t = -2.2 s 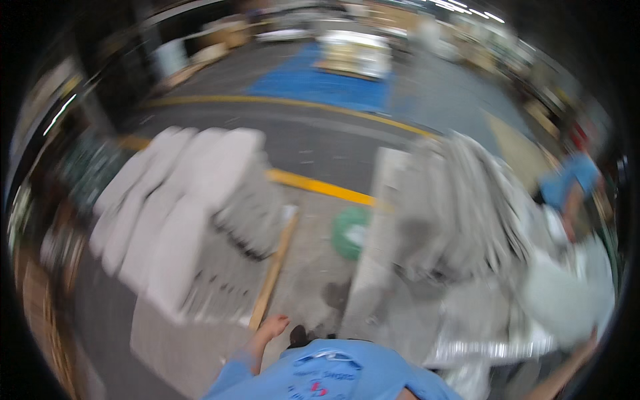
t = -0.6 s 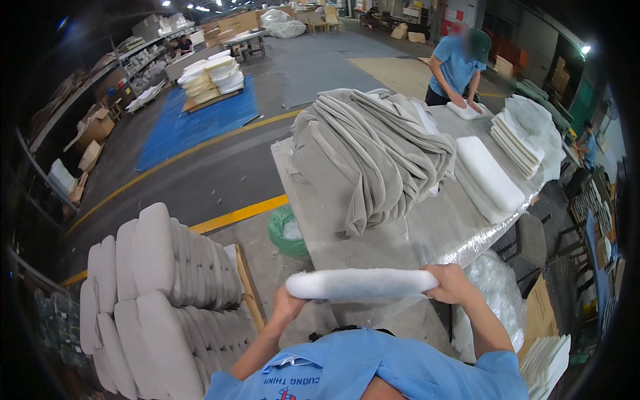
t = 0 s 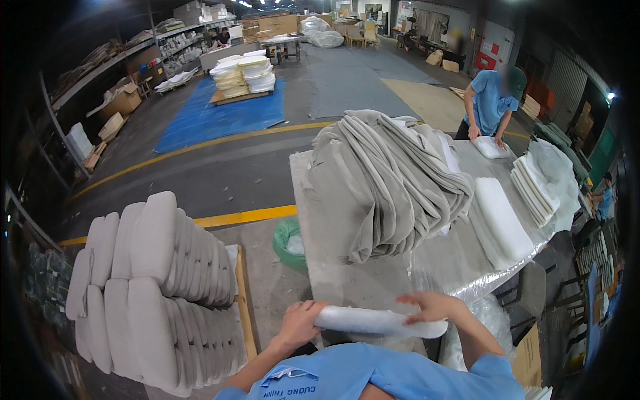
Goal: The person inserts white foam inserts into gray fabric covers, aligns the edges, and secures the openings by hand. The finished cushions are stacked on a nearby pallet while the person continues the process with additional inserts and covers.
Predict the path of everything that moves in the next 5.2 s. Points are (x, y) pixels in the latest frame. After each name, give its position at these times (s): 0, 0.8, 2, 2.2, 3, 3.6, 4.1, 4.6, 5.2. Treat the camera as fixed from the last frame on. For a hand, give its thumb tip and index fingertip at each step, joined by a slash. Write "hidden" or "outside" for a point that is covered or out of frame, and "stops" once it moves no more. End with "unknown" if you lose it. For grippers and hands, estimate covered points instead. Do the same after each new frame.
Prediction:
white foam insert: (378, 322) (299, 321) (299, 321) (299, 321) (352, 325) (366, 319) (340, 312) (343, 318) (367, 321)
gray fabric cover: (345, 210) (372, 256) (348, 263) (355, 266) (378, 286) (415, 179) (410, 141) stops
left hand: (322, 331)/(326, 304) (334, 292)/(341, 287) (386, 298)/(402, 290) (385, 303)/(397, 294) (323, 322)/(321, 307) (328, 318)/(326, 314) (332, 313)/(331, 304) (268, 299)/(271, 300) (268, 287)/(270, 290)
right hand: (404, 322)/(397, 295) (408, 242)/(419, 244) (381, 278)/(370, 258) (378, 279)/(368, 264) (396, 303)/(405, 304) (475, 90)/(471, 92) (354, 335)/(353, 302) (367, 338)/(365, 318) (371, 334)/(383, 309)

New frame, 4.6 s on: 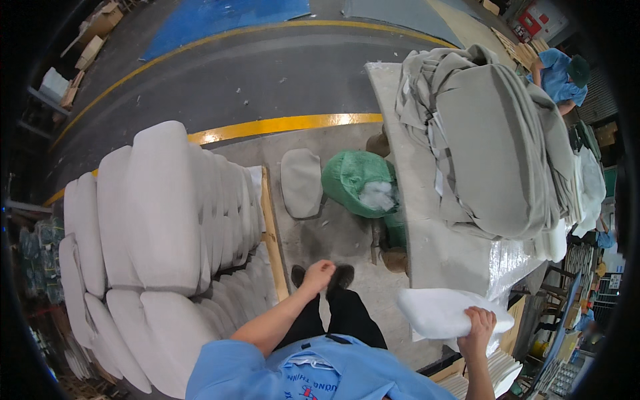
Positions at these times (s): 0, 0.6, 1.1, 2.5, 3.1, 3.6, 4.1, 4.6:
white foam insert: (452, 313) (464, 312) (470, 305) (487, 307) (460, 312) (467, 307) (470, 308) (474, 311)
gray fabric cover: (301, 183) (301, 183) (301, 183) (395, 249) (389, 269) (384, 273) (387, 268) (393, 267)
bunch of gray fabric covers: (490, 150) (490, 150) (490, 150) (490, 150) (480, 158) hidden (533, 184) (533, 184)
bunch of pale gray fabric covers: hidden hidden hidden hidden hidden (523, 186) (523, 186) (488, 140)
left hand: (336, 265)/(335, 262) (304, 221)/(304, 222) (296, 206)/(296, 205) (434, 318)/(434, 280) (422, 318)/(424, 291) (425, 316)/(425, 291) (423, 315)/(423, 288) (430, 308)/(432, 286)
right hand: (464, 330)/(468, 312) (472, 330)/(484, 304) (484, 306)/(491, 290) (464, 295)/(481, 262) (497, 150)/(499, 139) unknown

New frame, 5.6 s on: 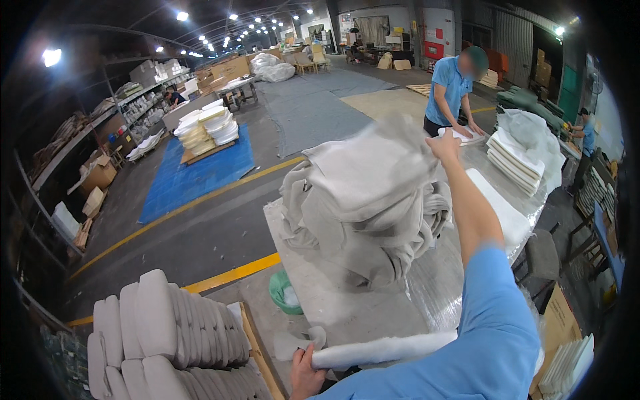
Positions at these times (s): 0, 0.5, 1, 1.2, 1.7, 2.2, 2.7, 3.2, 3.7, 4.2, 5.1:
white foam insert: (385, 350) (375, 352) (381, 350) (375, 351) (366, 367) (384, 376) stops
gray fabric cover: (298, 342) (299, 340) (301, 338) (302, 336) (296, 351) (275, 316) (359, 308) (384, 296) (375, 301) (390, 317) (394, 336)
left hand: (326, 364)/(314, 344) (323, 371)/(310, 347) (327, 371)/(312, 344) (325, 369)/(313, 344) (283, 360)/(277, 341) (280, 305)/(290, 303) (304, 319)/(288, 292) (346, 284)/(337, 272) (335, 313)/(344, 301) (318, 338)/(352, 325) (333, 353)/(343, 352)
right hand: (429, 137)/(445, 131) (371, 168)/(381, 154) (426, 341)/(410, 317) (428, 355)/(423, 336) (426, 371)/(420, 350) (343, 303)/(333, 266) (370, 268)/(372, 264) (397, 259)/(395, 254) (412, 261)/(404, 259) (440, 303)/(437, 293) (349, 334)/(352, 341)

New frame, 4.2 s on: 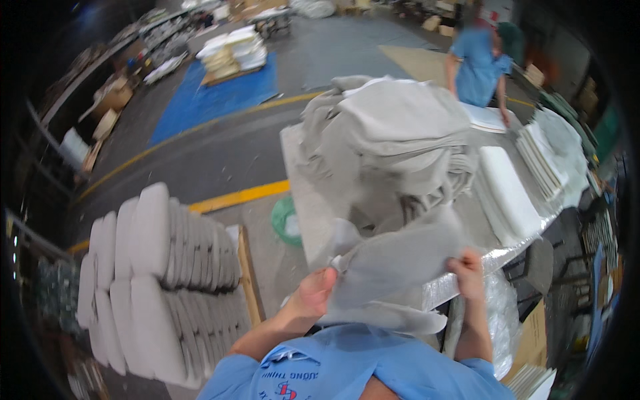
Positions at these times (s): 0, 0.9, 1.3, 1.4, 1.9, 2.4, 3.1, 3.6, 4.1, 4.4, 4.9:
gray fabric cover: (395, 265) (393, 287) (379, 300) (375, 298) (343, 300) (350, 296) (346, 315) (349, 312) (347, 306) (339, 281) (350, 286)
left hand: (316, 271)/(355, 263) (327, 292)/(337, 293) (322, 317)/(338, 312) (313, 319)/(330, 311) (288, 311)/(299, 314) (296, 312)/(294, 294) (289, 309)/(290, 298) (289, 306)/(291, 293) (288, 307)/(291, 296) (292, 306)/(290, 293) (293, 306)/(296, 290)
right hand: (446, 265)/(445, 253) (346, 275)/(348, 282) (327, 302)/(331, 305) (313, 292)/(319, 301) (289, 297)/(294, 294) (311, 281)/(309, 285) (338, 271)/(314, 249) (371, 284)/(345, 259) (385, 277)/(356, 245) (392, 254)/(390, 236) (419, 283)/(421, 281)

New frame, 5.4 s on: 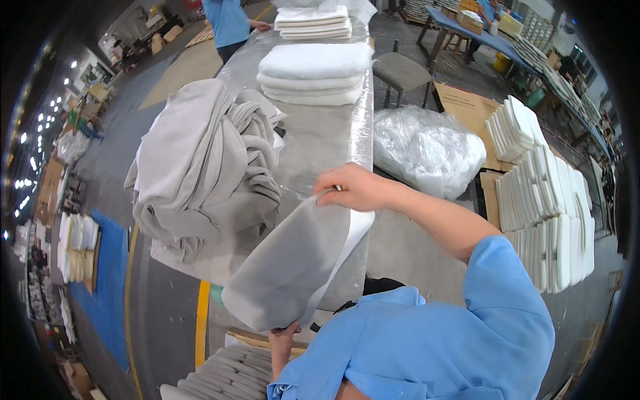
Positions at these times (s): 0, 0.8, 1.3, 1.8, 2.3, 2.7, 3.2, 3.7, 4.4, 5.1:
white foam insert: (355, 228) (355, 228) (388, 225) (392, 230) (403, 229) stops
gray fabric cover: (288, 265) (315, 295) (333, 279) (347, 283) (353, 265) (345, 277) (344, 281) (346, 281) (335, 280) (335, 280)
left hand: (297, 322)/(287, 314) (258, 327)/(256, 318) (350, 249)/(362, 231) (357, 263)/(372, 245) (374, 240)/(384, 233) (375, 256)/(379, 246) (370, 252)/(362, 250) (382, 256)/(377, 262) (379, 263)/(365, 270) (371, 275)/(368, 271)
right hand: (324, 207)/(323, 200) (396, 262)/(391, 254) (368, 262)/(347, 264) (374, 267)/(350, 265) (380, 248)/(382, 252) (381, 257)/(388, 259) (385, 259)/(392, 260) (386, 250)/(383, 256) (379, 260)/(374, 268) (386, 261)/(369, 256)

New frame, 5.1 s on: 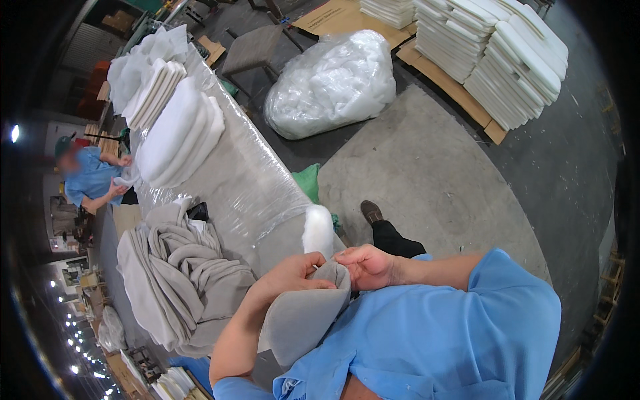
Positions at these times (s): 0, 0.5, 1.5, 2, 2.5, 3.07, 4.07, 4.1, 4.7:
white foam insert: (318, 232) (318, 232) (310, 216) (307, 200) hidden hidden hidden hidden hidden
gray fabric cover: (305, 315) (306, 309) (302, 289) (301, 268) (300, 263) (316, 269) (346, 279) (346, 279) (320, 310)
left hand: (332, 286)/(330, 280) (322, 257)/(321, 265) (314, 236)/(310, 234) (317, 213)/(309, 219) (323, 204)/(322, 218) (323, 217)/(321, 226) (314, 272)/(314, 274) (316, 276)/(316, 278) (302, 334)/(307, 333)
right hand: (339, 258)/(320, 267) (332, 260)/(334, 262) (322, 235)/(329, 234) (320, 208)/(319, 213) (326, 206)/(325, 214) (333, 221)/(335, 232) (359, 218)/(353, 217) (360, 217)/(354, 216) (333, 273)/(294, 294)

